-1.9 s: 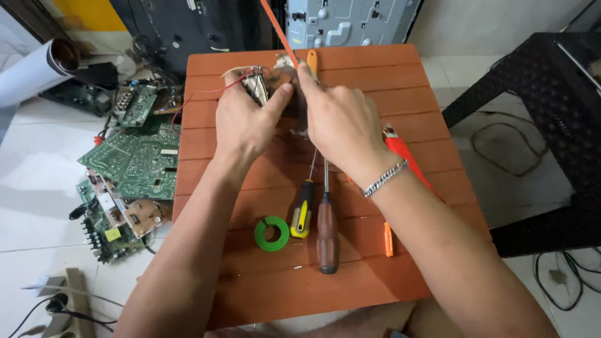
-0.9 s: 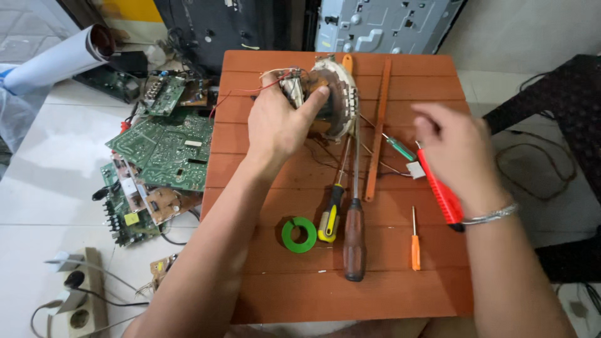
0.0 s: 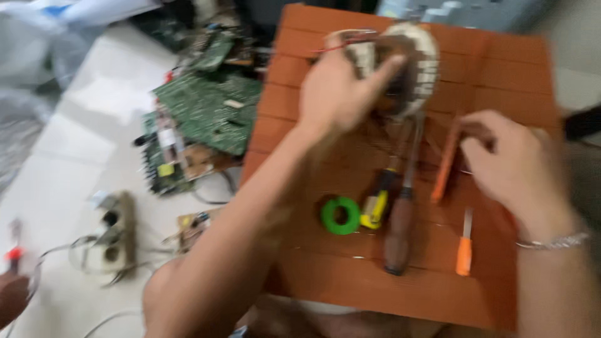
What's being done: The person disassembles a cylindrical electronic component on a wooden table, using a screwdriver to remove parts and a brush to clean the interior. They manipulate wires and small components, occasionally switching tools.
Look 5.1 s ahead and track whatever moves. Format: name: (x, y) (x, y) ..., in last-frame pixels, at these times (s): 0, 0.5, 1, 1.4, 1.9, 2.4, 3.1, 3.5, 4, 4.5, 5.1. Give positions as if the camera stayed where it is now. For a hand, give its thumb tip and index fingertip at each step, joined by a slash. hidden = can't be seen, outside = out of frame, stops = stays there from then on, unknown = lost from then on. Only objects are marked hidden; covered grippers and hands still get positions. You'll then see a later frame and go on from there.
cone-shaped deflection yoke coil with wires: (394, 71) (346, 79) (346, 79) (348, 78) (350, 78) (351, 78) (352, 77) (349, 77) (343, 76) (342, 75) (346, 84)
orange hacksaw blade: (461, 120) (461, 120) (461, 120) (461, 120) (461, 120) (461, 120) (461, 120) (461, 120) (461, 120) (461, 120) (422, 128)
small green-handled screwdriver: (480, 139) (437, 143) (399, 128) (384, 105) (388, 100) (388, 95) (388, 93) (382, 133) (424, 119) (426, 123) hidden
left hand: (401, 60)/(363, 45) (351, 69)/(310, 64) (351, 68)/(313, 62) (355, 68)/(311, 62) (357, 69)/(312, 59) (358, 68)/(314, 60) (361, 71)/(317, 61) (357, 70)/(314, 61) (353, 69)/(304, 62) (344, 68)/(300, 60) (361, 74)/(316, 52)
right hand: (475, 141)/(464, 128) (457, 156)/(441, 146) (404, 137)/(396, 109) (388, 124)/(379, 99) (389, 131)/(379, 107) (387, 129)/(380, 101) (388, 121)/(381, 88) (395, 147)/(377, 125) (430, 128)/(434, 124) (415, 147)/(413, 140) (406, 162)/(411, 151)

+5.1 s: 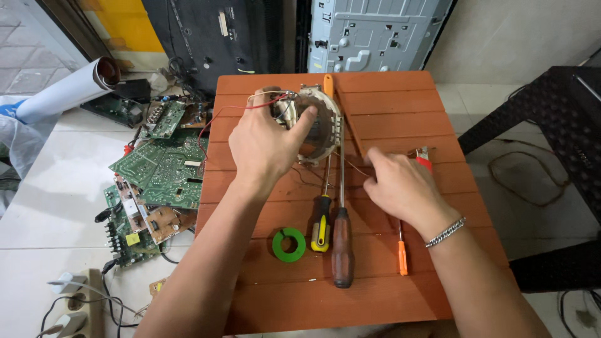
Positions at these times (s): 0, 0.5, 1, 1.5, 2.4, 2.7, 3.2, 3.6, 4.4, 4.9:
cone-shaped deflection yoke coil with wires: (304, 122) (302, 122) (300, 123) (303, 122) (323, 126) (323, 125) stops
orange hacksaw blade: (362, 153) (357, 98) (336, 130) (360, 161) (382, 228) stops
red utility knife: (424, 161) (424, 161) (424, 161) (424, 161) (387, 164) (380, 169) (373, 168) (371, 175) stops
left hand: (314, 113)/(276, 98) (307, 104)/(272, 100) (285, 93)/(271, 98) (305, 113)/(272, 99) (335, 136)/(308, 101) (335, 138)/(308, 100) (334, 137)/(305, 99) (332, 137)/(304, 99) stops
right hand: (370, 183)/(374, 172) (364, 153)/(371, 122) (348, 165)/(337, 132) (377, 152)/(368, 148) (359, 143)/(360, 131) (356, 138)/(359, 128) (350, 141)/(353, 130) stops

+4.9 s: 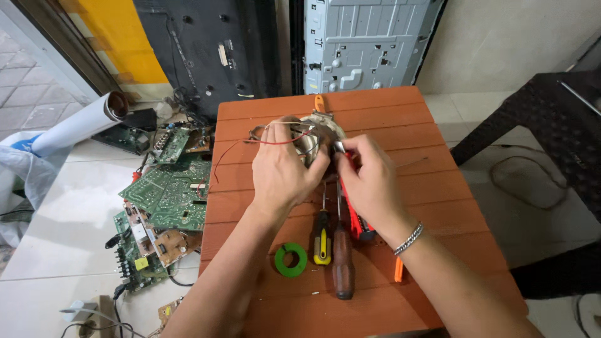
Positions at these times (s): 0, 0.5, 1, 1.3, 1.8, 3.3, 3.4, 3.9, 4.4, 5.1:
red utility knife: (352, 191) (349, 194) (352, 189) (374, 168) (352, 170) (353, 167) (352, 168) (348, 173) (354, 170) (348, 175)
left hand: (322, 152)/(295, 123) (324, 153)/(296, 122) (322, 152)/(295, 123) (321, 152)/(294, 123) (317, 150)/(291, 124) (318, 151)/(291, 124) (317, 150)/(290, 125) (312, 136)/(287, 129) (301, 132)/(285, 131) (303, 131)/(287, 133)
right hand: (341, 155)/(342, 146) (340, 153)/(343, 142) (343, 152)/(346, 142) (363, 143)/(366, 142) (339, 170)/(347, 152) (340, 166)/(344, 148) (338, 168)/(343, 149) (336, 169)/(342, 151) (340, 166)/(345, 150) (334, 168)/(339, 152)

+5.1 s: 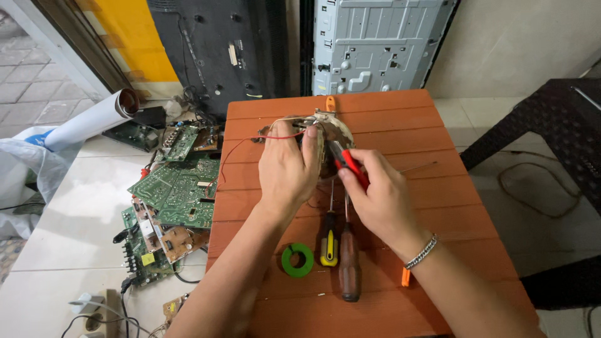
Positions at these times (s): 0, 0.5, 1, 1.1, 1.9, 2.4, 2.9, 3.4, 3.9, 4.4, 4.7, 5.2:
red utility knife: (358, 176) (362, 172) (362, 171) (360, 171) (360, 172) (358, 174) (358, 177) (365, 162) (361, 161) (361, 165) (362, 170) (368, 175)
left hand: (313, 131)/(297, 133) (310, 130)/(295, 129) (310, 130)/(294, 131) (309, 129)/(294, 130) (306, 129)/(292, 129) (305, 127)/(292, 128) (300, 125)/(288, 131) (305, 123)/(280, 120) (316, 130)/(283, 120) (320, 134)/(286, 117) stops
right hand: (343, 169)/(348, 153) (348, 167)/(354, 152) (346, 168)/(352, 152) (347, 168)/(352, 152) (346, 169)/(352, 153) (344, 171)/(351, 154) (344, 175)/(349, 157) (355, 164)/(355, 145) (352, 165)/(352, 144) (354, 168)/(353, 148) (352, 173)/(353, 157) (355, 173)/(357, 156)

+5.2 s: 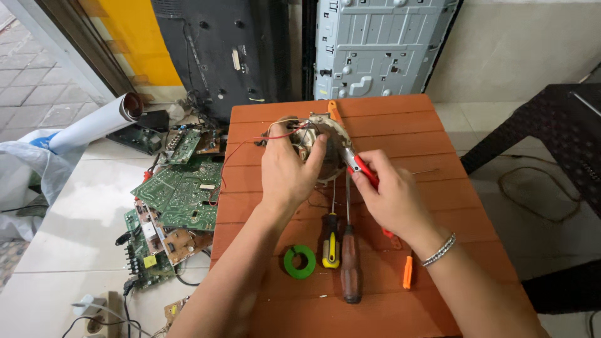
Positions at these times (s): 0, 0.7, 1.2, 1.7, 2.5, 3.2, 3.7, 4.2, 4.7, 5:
cone-shaped deflection yoke coil with wires: (318, 148) (313, 147) (312, 147) (313, 146) (287, 158) (292, 169) (302, 172) stops
small green-handled screwdriver: (425, 171) (425, 171) (425, 171) (425, 171) (425, 171) (384, 173) (361, 165) (377, 145) (314, 158) (323, 166)
red utility knife: (370, 178) (389, 156) (390, 162) (413, 177) (433, 181) (348, 154) stops
left hand: (324, 140)/(293, 124) (317, 132)/(287, 125) (315, 132)/(285, 121) (322, 143)/(288, 125) (300, 144)/(277, 127) (290, 133)/(299, 127) (292, 140)/(301, 134) (303, 164)/(289, 128) (320, 183)/(296, 139) (319, 181)/(296, 141)
right hand: (358, 176)/(359, 160) (388, 159)/(391, 141) (393, 170)/(397, 154) (403, 164)/(409, 155) (418, 155)/(428, 144) (386, 168)/(384, 155) (370, 169)/(375, 164) (378, 152)/(410, 105) (355, 175)/(357, 169) (357, 180)/(355, 175)

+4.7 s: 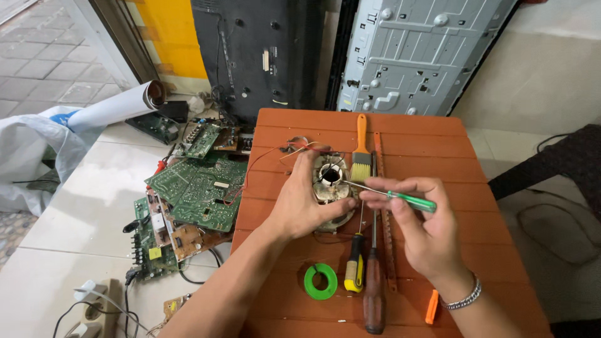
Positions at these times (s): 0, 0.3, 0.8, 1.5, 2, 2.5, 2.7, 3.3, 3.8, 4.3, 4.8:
small green-handled screwdriver: (392, 194) (395, 202) (416, 200) (404, 207) (406, 211) (443, 193) (406, 174) stops
red utility knife: (426, 193) (426, 193) (426, 193) (426, 193) (426, 193) (426, 193) (426, 193) (409, 206) (398, 204) (411, 201) (414, 209)
small orange screwdriver: (433, 304) (433, 304) (433, 304) (433, 304) (433, 304) (433, 304) (433, 304) (424, 288) stops
right hand: (396, 201)/(397, 194) (395, 206)/(392, 199) (407, 208)/(409, 197) (383, 212)/(387, 204) (379, 211)/(381, 198) (412, 195)/(412, 176) (409, 213)/(424, 170) (381, 202)/(374, 180) (363, 197)/(361, 182) (366, 195)/(363, 182) (362, 197)/(359, 185)

